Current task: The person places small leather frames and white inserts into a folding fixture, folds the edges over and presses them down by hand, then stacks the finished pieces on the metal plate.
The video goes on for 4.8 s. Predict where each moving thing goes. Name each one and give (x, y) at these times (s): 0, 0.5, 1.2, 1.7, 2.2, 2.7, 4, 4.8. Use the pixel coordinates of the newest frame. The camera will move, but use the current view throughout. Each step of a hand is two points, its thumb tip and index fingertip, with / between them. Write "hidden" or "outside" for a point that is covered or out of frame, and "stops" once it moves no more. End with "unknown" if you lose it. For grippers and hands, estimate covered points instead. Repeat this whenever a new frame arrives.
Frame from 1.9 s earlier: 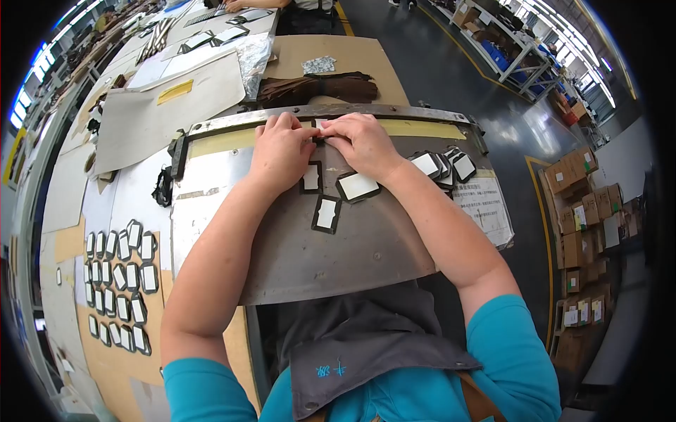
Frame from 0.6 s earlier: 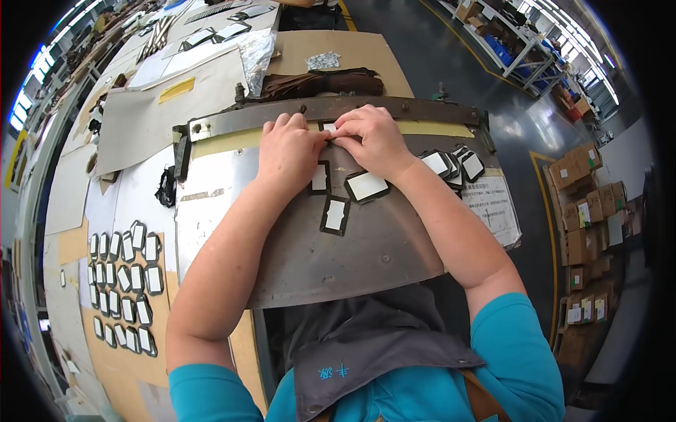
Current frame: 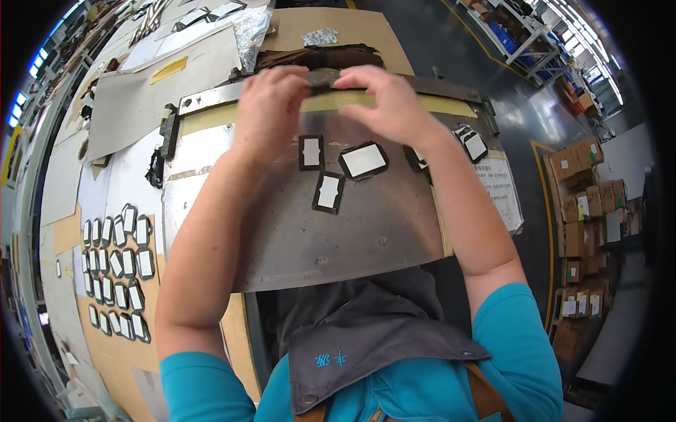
dark leather frame with white insert: (322, 78) (330, 115) (341, 169) stops
dark leather frame with white insert: (363, 160) (371, 138) (313, 103) (324, 98) (324, 98) (321, 104) (331, 93) (327, 96)
left hand: (301, 90)/(305, 84) (329, 142)/(334, 138) (305, 112)/(308, 103) (317, 121)/(320, 107) stops
right hand: (348, 102)/(343, 85) (387, 152)/(371, 134) (327, 104)/(317, 102) (339, 124)/(329, 107) (334, 122)/(327, 103) (337, 126)/(329, 110) (344, 99)/(351, 77) (337, 125)/(331, 104)

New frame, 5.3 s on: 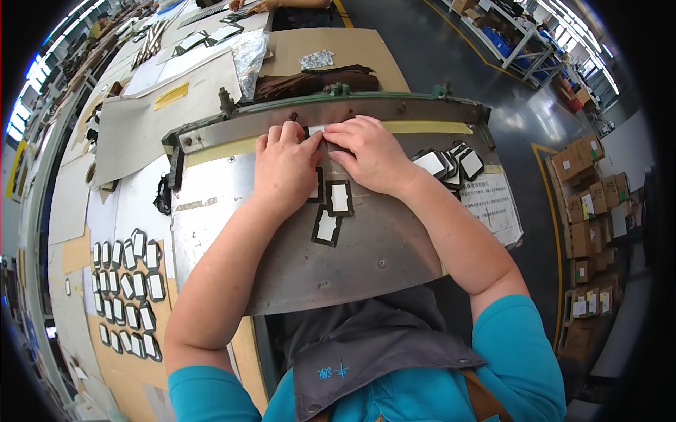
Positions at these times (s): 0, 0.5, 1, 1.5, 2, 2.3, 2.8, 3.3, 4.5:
dark leather frame with white insert: (320, 132) (336, 140) (338, 132) (337, 144) (341, 139) (335, 152) (336, 154) (334, 155) (343, 178)
left hand: (313, 153)/(319, 135) (308, 148)/(311, 120) (332, 149)/(324, 111) (336, 152)/(331, 137) (327, 139)/(320, 138) (328, 142)/(321, 143) (331, 143)/(323, 144) (328, 142)/(320, 143) (329, 157)/(322, 162)
right hand: (336, 153)/(328, 137) (338, 144)/(347, 130) (347, 127)/(339, 118) (341, 137)/(334, 145) (340, 132)/(339, 130) (357, 122)/(349, 128) (352, 127)/(346, 131) (339, 133)/(340, 139) (337, 156)/(342, 161)

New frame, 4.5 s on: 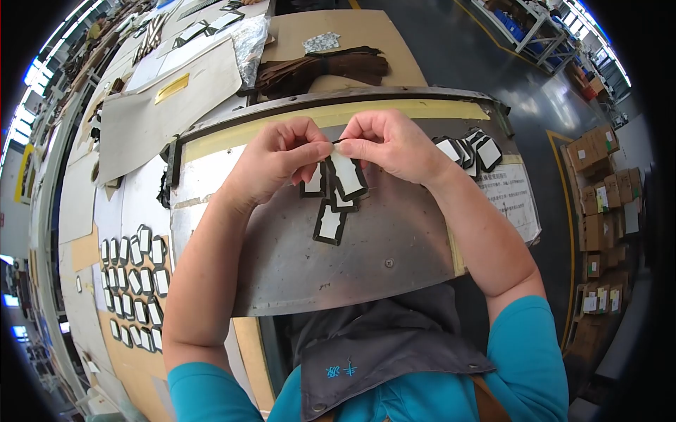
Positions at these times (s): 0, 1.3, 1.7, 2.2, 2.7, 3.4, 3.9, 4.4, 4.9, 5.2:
dark leather frame with white insert: (346, 171) (337, 158) (336, 122) (340, 146) (341, 163) (337, 164) (344, 175) (348, 175) (347, 154) (345, 145)
left hand: (330, 148)/(323, 154) (326, 134)/(319, 142) (334, 127)/(329, 123) (335, 139)/(331, 139) (341, 148)/(332, 153) (333, 152)/(327, 152) (317, 152)/(321, 156) (330, 158)/(323, 165) (323, 132)/(321, 146) (316, 126)/(320, 130)
right hand: (339, 147)/(345, 152) (348, 141)/(347, 138) (349, 110)/(349, 112) (367, 113)/(357, 108) (353, 131)/(348, 136) (341, 143)/(343, 141) (342, 156)/(344, 151) (343, 158)/(347, 154) (346, 144)/(348, 139) (346, 132)/(350, 125)

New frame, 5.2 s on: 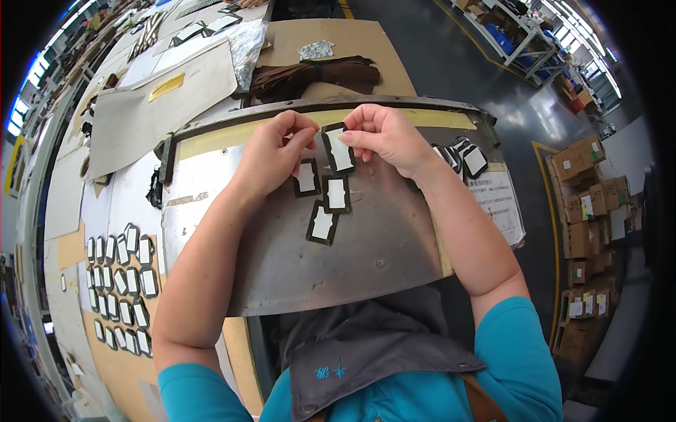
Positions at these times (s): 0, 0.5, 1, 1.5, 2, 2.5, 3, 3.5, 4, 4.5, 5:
dark leather frame with white insert: (339, 149) (326, 122) (327, 124) (326, 123) (326, 127) (329, 138) (328, 142) (334, 109) (329, 120) (324, 121) (322, 120)
left hand: (313, 129)/(316, 133) (305, 143)/(321, 129) (312, 145)/(323, 129) (315, 145)/(320, 128) (314, 146)/(321, 128) (319, 147)/(320, 140) (315, 147)/(317, 136) (319, 143)/(328, 118) (317, 147)/(320, 127) (316, 147)/(319, 127) (311, 144)/(315, 125)
right hand: (341, 137)/(345, 130) (328, 108)/(334, 112) (341, 143)/(333, 125) (336, 145)/(332, 121) (336, 147)/(331, 129) (340, 150)/(339, 112) (338, 117)/(334, 107) (338, 112)/(343, 101) (337, 140)/(338, 125) (335, 137)/(333, 129) (330, 136)/(330, 128)

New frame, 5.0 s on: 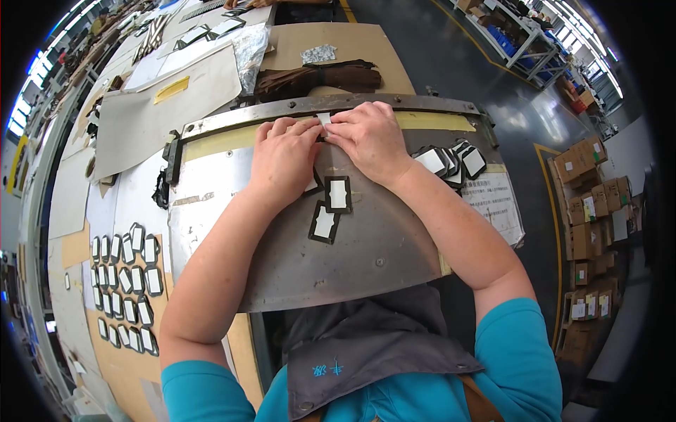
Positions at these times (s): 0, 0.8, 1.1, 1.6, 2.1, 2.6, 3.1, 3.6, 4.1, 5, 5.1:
dark leather frame with white insert: (324, 123) (326, 140) (328, 139) (327, 141) (344, 144) hidden hidden hidden hidden (326, 193) (326, 193)
dark leather frame with white insert: (430, 160) (430, 160) (430, 160) (430, 160) (426, 164) (421, 168) (401, 168) (399, 166) (399, 167) (334, 142) (327, 140)
pile of leather frames with white inserts: (447, 167) (447, 167) (447, 167) (447, 167) (447, 167) (441, 193) (423, 205) stops
left hand: (314, 146)/(317, 128) (317, 151)/(321, 144) (316, 152)/(319, 144) (292, 123)/(302, 114) (256, 100)/(259, 90) (368, 198)/(374, 181) (372, 214)/(386, 195) (374, 216)/(384, 187) (371, 218)/(385, 182) (351, 162)/(352, 150) (312, 129)/(314, 122)
right hand: (332, 139)/(331, 131) (333, 155)/(339, 139) (331, 153)/(336, 119) (327, 158)/(329, 131) (338, 148)/(340, 135) (437, 191)/(425, 154) (410, 181)/(407, 163) (412, 179)/(410, 172) (417, 180)/(422, 179) (376, 100)/(375, 97) (340, 136)/(342, 136)

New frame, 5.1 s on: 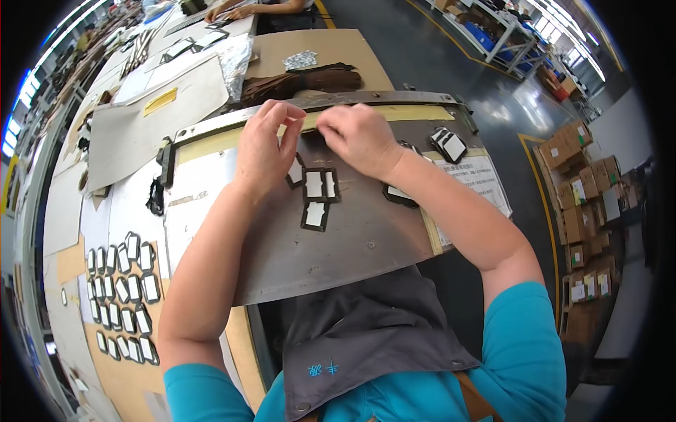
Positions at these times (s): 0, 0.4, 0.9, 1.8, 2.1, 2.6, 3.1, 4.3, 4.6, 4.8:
dark leather frame with white insert: (313, 135) (313, 125) (307, 119) (321, 140) (321, 143) (309, 119) (308, 118) (318, 141) (324, 145) (325, 146)
left hand: (298, 124)/(300, 117) (303, 147)/(307, 139) (302, 143)/(301, 129) (307, 143)/(306, 142) (302, 143)/(296, 138) (310, 146)/(310, 127) (306, 146)/(303, 128) (324, 139)/(320, 127) (330, 140)/(330, 138) (331, 143)/(331, 141)
right hand: (325, 129)/(326, 129) (328, 152)/(317, 138) (320, 145)/(312, 123) (337, 131)/(331, 125) (315, 130)/(324, 129) (334, 120)/(335, 102) (321, 149)/(315, 125) (342, 162)/(336, 138) (351, 154)/(350, 145) (351, 155)/(351, 149)

